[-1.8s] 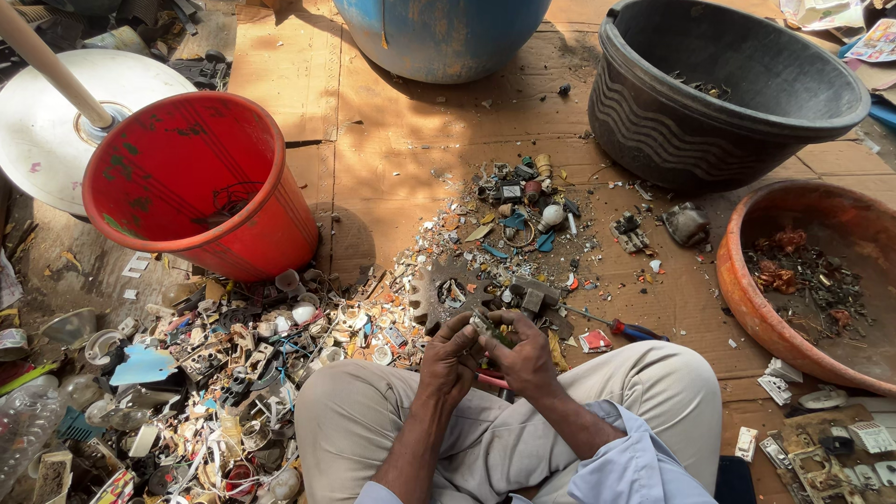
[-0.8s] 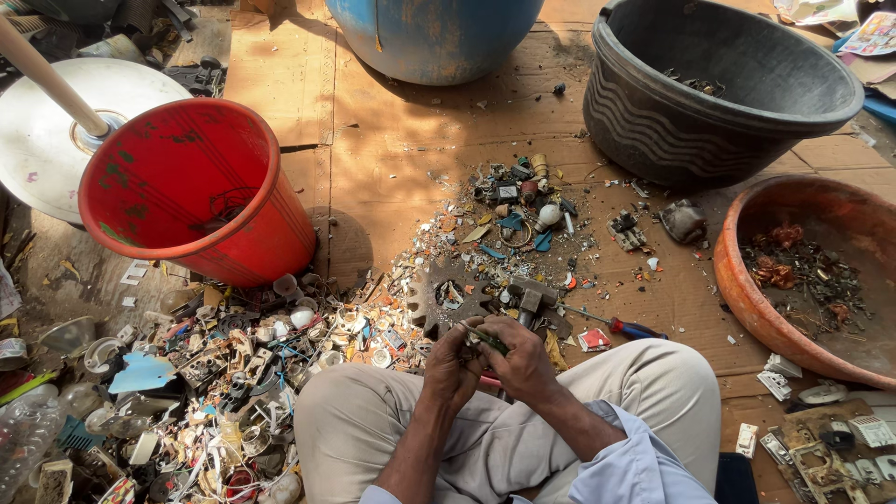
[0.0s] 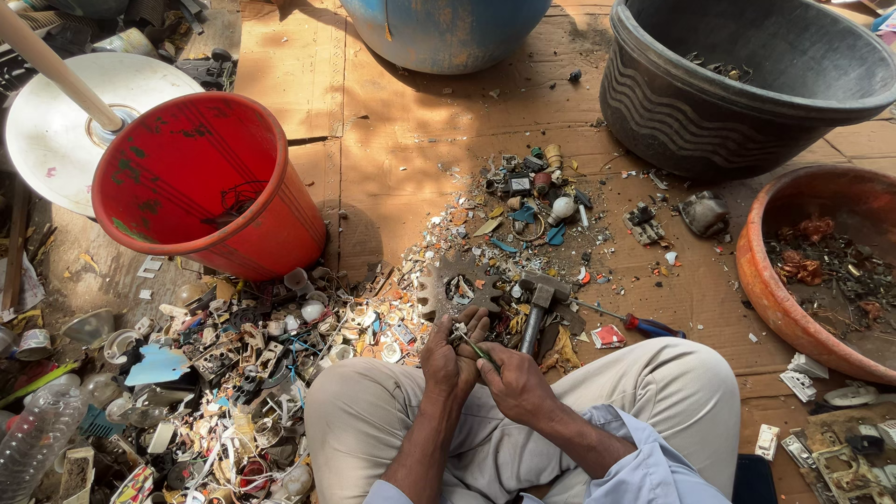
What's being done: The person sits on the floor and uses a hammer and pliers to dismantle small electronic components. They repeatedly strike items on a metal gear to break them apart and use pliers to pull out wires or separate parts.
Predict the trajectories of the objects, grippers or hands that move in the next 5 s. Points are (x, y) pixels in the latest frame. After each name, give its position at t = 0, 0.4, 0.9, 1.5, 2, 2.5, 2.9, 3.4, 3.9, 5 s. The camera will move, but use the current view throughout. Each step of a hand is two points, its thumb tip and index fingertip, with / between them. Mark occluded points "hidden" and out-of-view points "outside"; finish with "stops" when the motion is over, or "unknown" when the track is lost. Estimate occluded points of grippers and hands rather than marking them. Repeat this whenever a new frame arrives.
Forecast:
small green screwdriver: (484, 354) (479, 350) (482, 347) (478, 341) (483, 346) (482, 345) (489, 350) (488, 349) (487, 344) (501, 335)
right hand: (479, 359)/(473, 348) (480, 360)/(479, 342) (483, 350)/(482, 342) (485, 354)/(480, 334) (488, 353)/(490, 352) (483, 354)/(489, 357) (487, 353)/(496, 350) (484, 349)/(497, 346) (485, 346)/(496, 346) (489, 335)/(491, 326)

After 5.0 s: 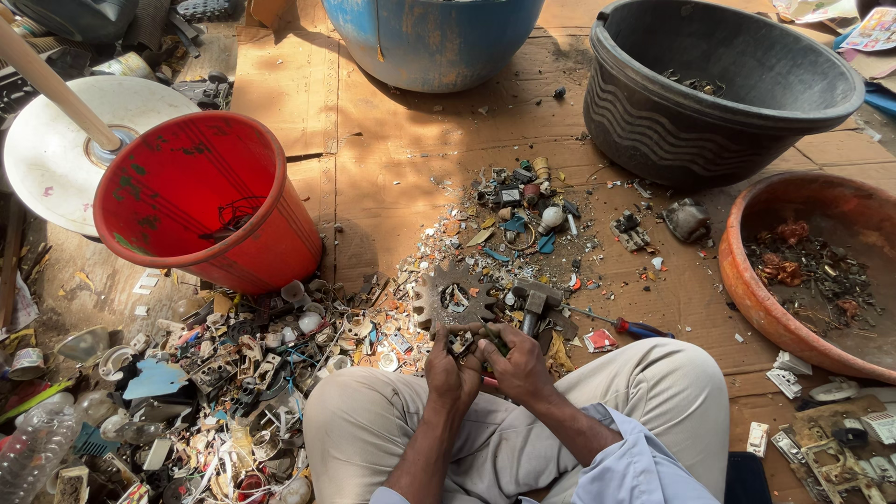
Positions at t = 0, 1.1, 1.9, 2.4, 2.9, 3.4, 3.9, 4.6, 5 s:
small green screwdriver: (494, 339) (490, 338) (514, 312) (499, 377) (605, 336) (696, 278) (570, 212) (564, 215) (564, 224)
small white electrical switch piece: (463, 343) (462, 339) (479, 304) hidden hidden hidden hidden hidden hidden
round lamp socket ring: (518, 237) (518, 237) (518, 237) (518, 237) (518, 237) (518, 237) (518, 237) (531, 234) (523, 262)
small brass contact pieces: hidden hidden (465, 364) (482, 368) (586, 323) hidden hidden hidden hidden
left hand: (439, 328)/(460, 329) (435, 328)/(468, 316) (423, 333)/(471, 321) (440, 348)/(487, 324) (383, 341)/(379, 322) (420, 307)/(415, 301) (430, 281)/(414, 269) (428, 266)/(422, 263) (442, 277)/(453, 285)
right hand: (482, 339)/(483, 330) (482, 342)/(481, 339) (483, 322)/(481, 300) (488, 350)/(476, 345) (590, 317)/(581, 306) (686, 265)/(681, 260) (545, 226)/(544, 230) (528, 221)/(530, 228) (520, 250)/(523, 264)

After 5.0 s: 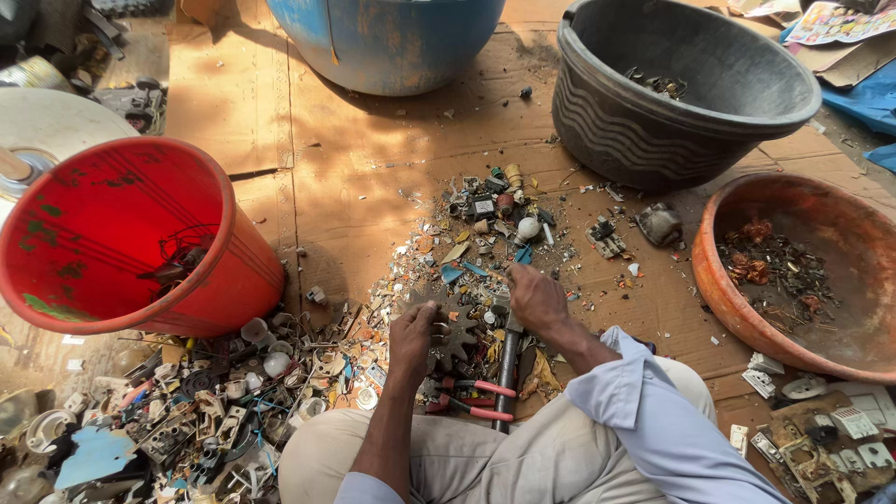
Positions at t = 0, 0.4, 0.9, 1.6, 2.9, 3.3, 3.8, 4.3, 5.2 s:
metal hammer: (511, 350) (511, 350) (514, 330) (477, 307) (433, 329) (520, 317) (551, 330) (444, 323) (459, 299)
small green screwdriver: (551, 239) (552, 252) (553, 270) stops
round lamp socket ring: (512, 281) (418, 339) (408, 341) (408, 337) (412, 340) (413, 344) (415, 349) (413, 343) (410, 339)
left hand: (430, 304)/(442, 311) (399, 336)/(413, 346) (393, 345)/(398, 355) (392, 346)/(393, 356) (391, 350)/(389, 357) (394, 348)/(399, 340) (402, 356)/(398, 340) (400, 347)/(387, 347) (391, 343)/(386, 325)
right hand: (511, 271)/(513, 284) (502, 316)/(501, 314) (504, 348)/(533, 320) (473, 343)/(478, 328) (445, 353)/(455, 344) (482, 349)/(479, 352) (487, 351)/(483, 340) (443, 354)/(460, 348) (458, 344)/(457, 330)

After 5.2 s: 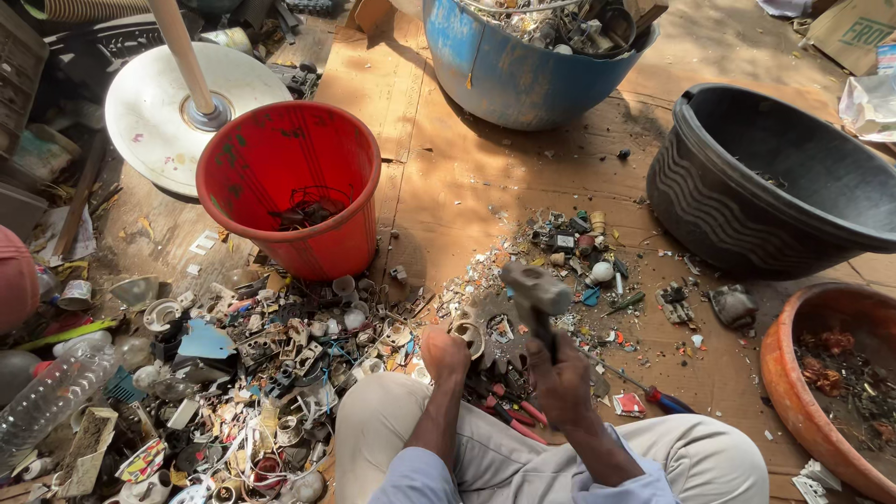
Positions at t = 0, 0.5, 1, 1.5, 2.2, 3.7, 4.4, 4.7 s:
metal hammer: (538, 302) (526, 327) (502, 338) (602, 356) (513, 327) (644, 390) (511, 328) (504, 334)
left hand: (451, 334)/(450, 317) (441, 334)/(439, 316) (441, 335)/(431, 316) (445, 337)/(441, 329) (450, 334)/(450, 337) (447, 335)/(453, 326) (446, 338)/(441, 327) (458, 340)/(450, 344)
right hand: (531, 339)/(529, 330) (523, 356)/(532, 372) (498, 370)/(510, 376) (555, 362)/(546, 361) (510, 353)/(511, 368) (571, 366)/(552, 350) (499, 351)/(511, 353) (499, 351)/(506, 367)

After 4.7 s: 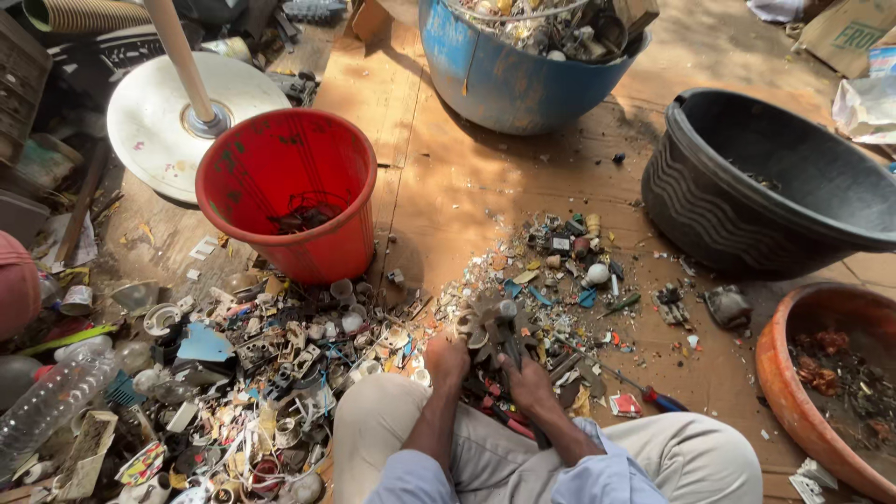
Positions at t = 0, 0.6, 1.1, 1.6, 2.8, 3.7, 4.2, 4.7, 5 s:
metal hammer: (508, 330) (510, 325) (657, 379) (578, 299) (528, 341) (528, 341) (528, 341) (521, 344) (525, 327)
round lamp socket ring: (470, 332) (472, 333) (472, 333) (468, 331) (517, 345) hidden hidden hidden hidden
small white light bulb: (598, 274) (598, 274) (598, 274) (598, 274) (598, 274) (606, 271) (497, 336) (464, 328) (460, 324)
light bulb base cap: hidden hidden hidden hidden hidden hidden (510, 318) (479, 324) (476, 320)
left hand: (463, 336)/(455, 340) (454, 333)/(455, 337) (460, 330)/(456, 321) (452, 330)/(456, 330) (491, 330)/(500, 326) (481, 308)/(479, 303) (510, 346)/(498, 315) (473, 331)/(464, 318) (470, 321)/(463, 317)
right hand: (503, 347)/(510, 363) (510, 343)/(521, 340) (585, 374)/(569, 355) (548, 342)/(544, 343) (535, 340)/(524, 345) (618, 265)/(607, 260) (520, 331)/(514, 326) (518, 348)/(509, 363) (516, 350)/(522, 359)

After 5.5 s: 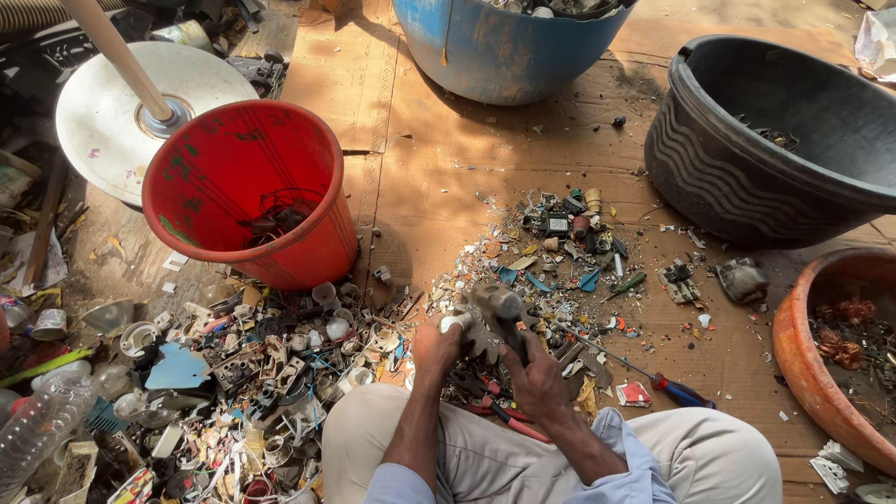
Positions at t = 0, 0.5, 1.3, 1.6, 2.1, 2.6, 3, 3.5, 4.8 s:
metal hammer: (501, 316) (518, 307) (500, 313) (506, 315) (511, 329) (513, 317) (503, 315) (514, 339) (521, 330)
small white light bulb: (452, 325) (452, 324) (456, 322) (455, 322) (371, 323) (327, 394) (327, 394) (327, 394) hidden
light bulb base cap: (466, 321) (468, 320) (469, 318) (469, 317) (392, 307) (459, 316) (460, 325) (463, 313) hidden
left hand: (463, 323)/(453, 319) (461, 321)/(457, 322) (454, 332)/(458, 312) (455, 332)/(459, 312) (393, 310)/(387, 301) (465, 326)/(462, 311) (467, 327)/(462, 309) (475, 325)/(462, 311) (497, 309)/(489, 296)
right hand: (501, 345)/(511, 344) (515, 342)/(521, 340) (499, 348)/(509, 348) (508, 342)/(512, 354) (506, 346)/(508, 363) (508, 343)/(512, 346) (501, 343)/(505, 353) (499, 348)/(510, 367) (560, 234)/(554, 232)

